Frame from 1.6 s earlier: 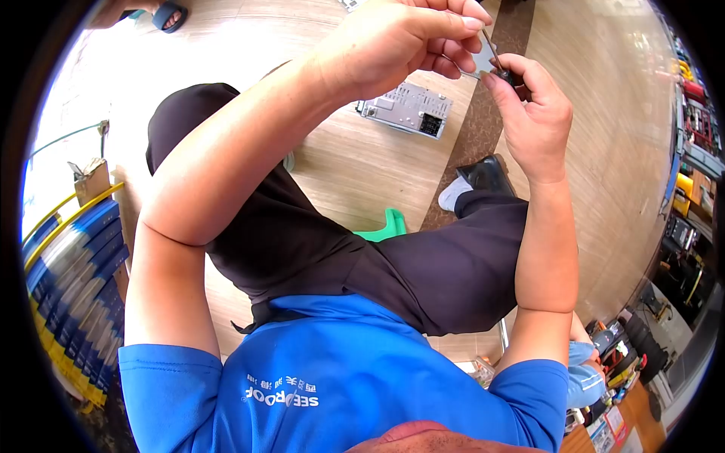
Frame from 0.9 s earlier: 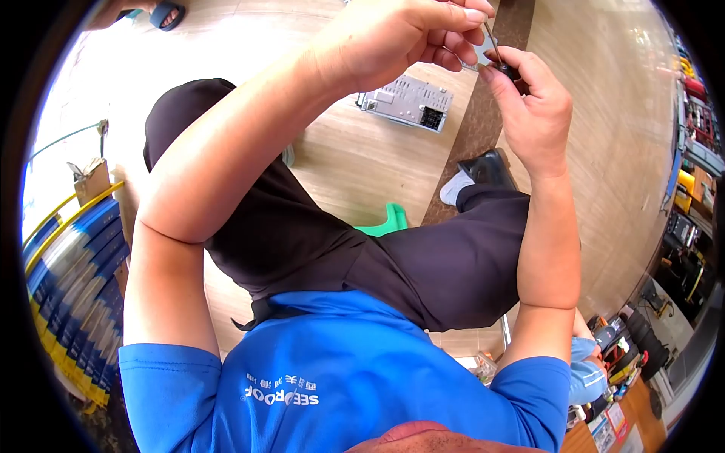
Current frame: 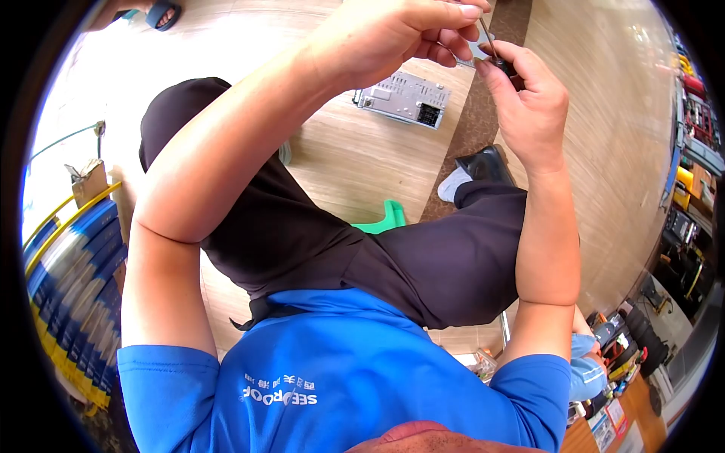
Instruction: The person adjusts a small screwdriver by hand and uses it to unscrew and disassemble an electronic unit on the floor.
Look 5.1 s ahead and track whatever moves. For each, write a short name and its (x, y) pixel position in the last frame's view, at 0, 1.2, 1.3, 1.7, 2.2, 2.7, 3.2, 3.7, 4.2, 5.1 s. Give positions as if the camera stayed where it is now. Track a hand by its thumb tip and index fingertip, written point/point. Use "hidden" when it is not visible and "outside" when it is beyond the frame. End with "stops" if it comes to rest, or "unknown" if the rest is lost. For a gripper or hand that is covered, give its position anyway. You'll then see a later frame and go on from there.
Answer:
small screwdriver with green and black handle: (498, 60) (529, 54) (534, 54) (534, 53) (536, 55) (514, 59) (511, 18) (491, 48) (480, 80) (475, 53)
left hand: (473, 8)/(479, 10) outside outside outside outside/(453, 3) (487, 24)/(480, 30) outside outside (413, 23)/(400, 13) (418, 55)/(418, 43)
right hand: (483, 65)/(486, 47) (509, 56)/(516, 43) (513, 55)/(520, 42) (515, 54)/(522, 41) (516, 53)/(523, 43) (492, 57)/(499, 51) (490, 16)/(492, 5) (479, 61)/(485, 61) (470, 86)/(473, 87) (467, 57)/(470, 59)

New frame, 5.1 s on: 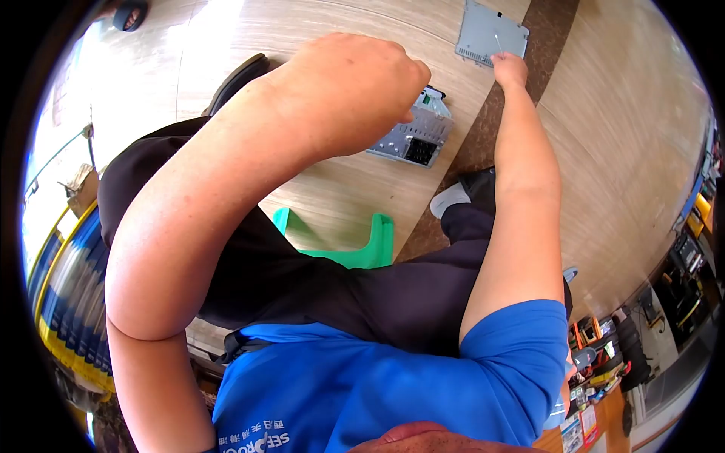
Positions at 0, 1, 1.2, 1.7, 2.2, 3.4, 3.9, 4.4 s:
small screwdriver with green and black handle: (502, 51) (493, 50) (495, 16) (481, 203) (391, 230) (470, 190) (459, 202) (443, 230)
left hand: (394, 109)/(397, 82) (383, 100)/(391, 67) (394, 73)/(395, 43) (332, 154)/(383, 143) (295, 268)/(342, 203) (319, 165)/(358, 193) (349, 139)/(368, 157) (342, 200)/(372, 214)
right hand: (490, 55)/(495, 57) (483, 38)/(480, 39) (486, 15)/(478, 14) (454, 207)/(424, 187) (399, 220)/(358, 212) (390, 159)/(378, 126) (383, 162)/(386, 149) (382, 201)/(389, 202)

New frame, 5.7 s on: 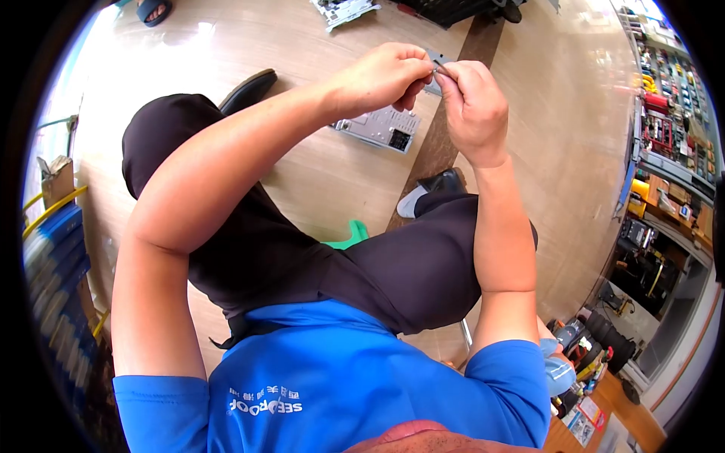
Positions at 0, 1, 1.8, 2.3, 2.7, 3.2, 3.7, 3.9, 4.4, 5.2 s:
small screwdriver with green and black handle: (446, 72) hidden hidden hidden hidden (428, 160) (415, 140) (411, 141) (408, 139) (404, 137)
left hand: (426, 72)/(421, 88) (322, 142)/(336, 129) (321, 142)/(336, 132) (321, 141)/(336, 131) (322, 141)/(337, 130) (359, 139)/(375, 128) (363, 138)/(387, 129) stops
right hand: (436, 78)/(441, 73) (392, 136)/(398, 134) (395, 135)/(396, 133) (391, 134)/(402, 131) (398, 131)/(404, 125) (429, 163)/(431, 152) (418, 150)/(415, 147) (417, 148)/(413, 147) stops

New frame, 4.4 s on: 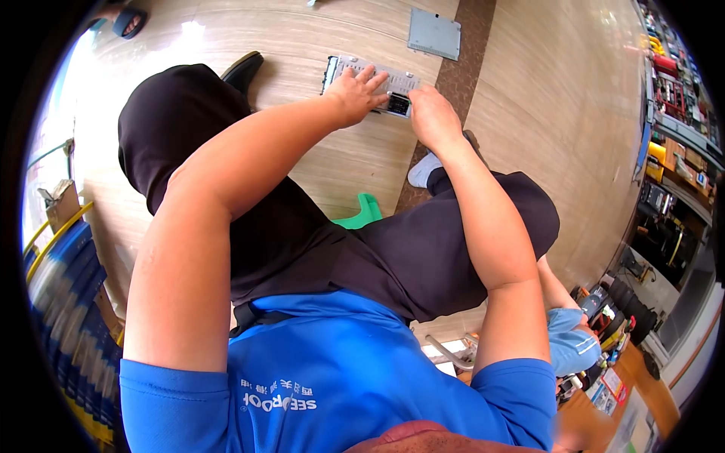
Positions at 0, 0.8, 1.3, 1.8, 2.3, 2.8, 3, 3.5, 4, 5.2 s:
right hand: (414, 105)/(413, 104) (413, 105)/(410, 104) (411, 104)/(409, 103) (408, 102)/(407, 101) (410, 94)/(408, 93) stops

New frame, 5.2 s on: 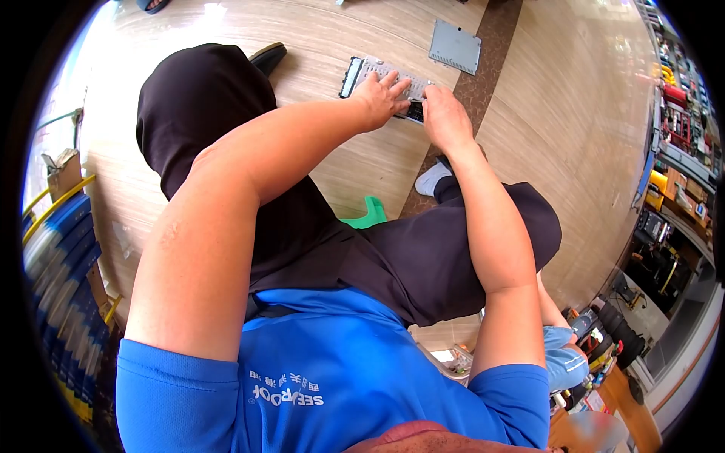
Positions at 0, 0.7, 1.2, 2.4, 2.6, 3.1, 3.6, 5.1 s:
small screwdriver with green and black handle: (423, 101) (423, 101) (423, 103) (419, 105) (421, 105) (423, 106) (423, 106) (484, 86)
right hand: (428, 104)/(428, 97) (427, 104)/(428, 98) (431, 105)/(430, 101) (426, 109)/(427, 109) (423, 108)/(428, 107) (430, 108)/(430, 107) (426, 109)/(431, 106) (477, 85)/(478, 75)

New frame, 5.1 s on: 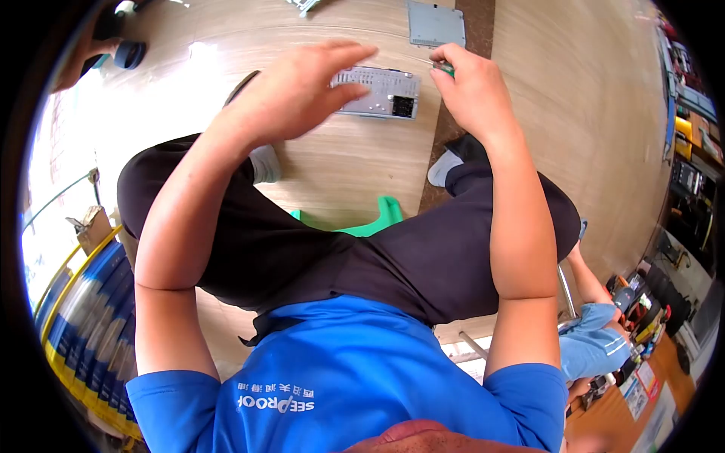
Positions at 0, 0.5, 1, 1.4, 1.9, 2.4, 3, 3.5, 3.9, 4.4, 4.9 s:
small screwdriver with green and black handle: (445, 68) (379, 100) (377, 94) hidden hidden hidden hidden hidden hidden hidden hidden
left hand: (352, 88)/(367, 49) (338, 112)/(334, 103) (323, 109)/(323, 85) (278, 44)/(268, 24) (324, 53)/(308, 31) (320, 51)/(311, 31) (301, 62)/(292, 41) (303, 60)/(295, 42) (309, 66)/(300, 45) stops
right hand: (435, 69)/(435, 57) (366, 108)/(359, 94) (379, 102)/(374, 88) unknown

